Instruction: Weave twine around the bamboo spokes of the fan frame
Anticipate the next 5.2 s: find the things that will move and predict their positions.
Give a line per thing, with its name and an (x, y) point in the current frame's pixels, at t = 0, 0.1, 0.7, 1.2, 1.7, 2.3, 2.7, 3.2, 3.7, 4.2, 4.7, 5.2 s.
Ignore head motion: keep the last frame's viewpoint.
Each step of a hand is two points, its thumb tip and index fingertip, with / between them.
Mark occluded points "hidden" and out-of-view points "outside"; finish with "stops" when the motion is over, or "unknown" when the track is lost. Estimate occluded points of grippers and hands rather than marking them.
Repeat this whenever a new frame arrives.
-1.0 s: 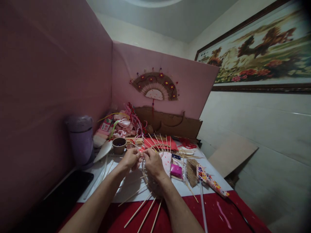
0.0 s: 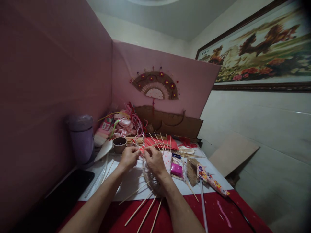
left hand: (143, 150)/(140, 155) (143, 150)/(140, 156) (142, 153)/(144, 152) (140, 152)/(141, 153) (141, 151)/(139, 146) (142, 147)/(140, 146) (144, 149)/(142, 151) (143, 149)/(141, 150) (145, 150)/(143, 152) (146, 149)/(143, 150) stops
right hand: (145, 152)/(143, 154) (144, 152)/(142, 153) (146, 153)/(144, 152) (150, 147)/(148, 150) (141, 148)/(140, 150) (144, 151)/(143, 153) (144, 152)/(142, 152) (144, 152)/(142, 153) (144, 152)/(143, 154) (146, 150)/(144, 147) (142, 153)/(142, 149) (145, 150)/(145, 153)

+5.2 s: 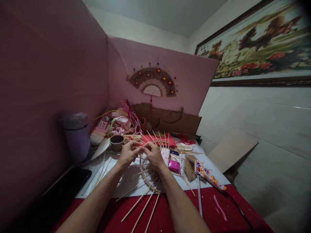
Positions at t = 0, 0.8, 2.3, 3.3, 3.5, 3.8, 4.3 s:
left hand: (145, 147)/(140, 146) (145, 149)/(143, 149) (145, 148)/(142, 146) (138, 149)/(142, 150) stops

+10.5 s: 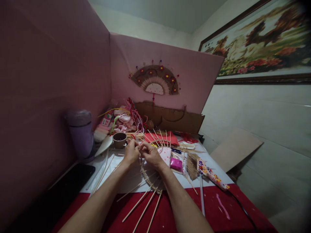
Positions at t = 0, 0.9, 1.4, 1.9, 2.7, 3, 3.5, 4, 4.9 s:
left hand: (139, 146)/(139, 147) (141, 146)/(141, 147) (143, 146)/(144, 146) (144, 144)/(143, 146) (141, 143)/(140, 149) (141, 146)/(142, 149) (139, 149)/(144, 150) (141, 145)/(140, 146) (143, 146)/(143, 144)

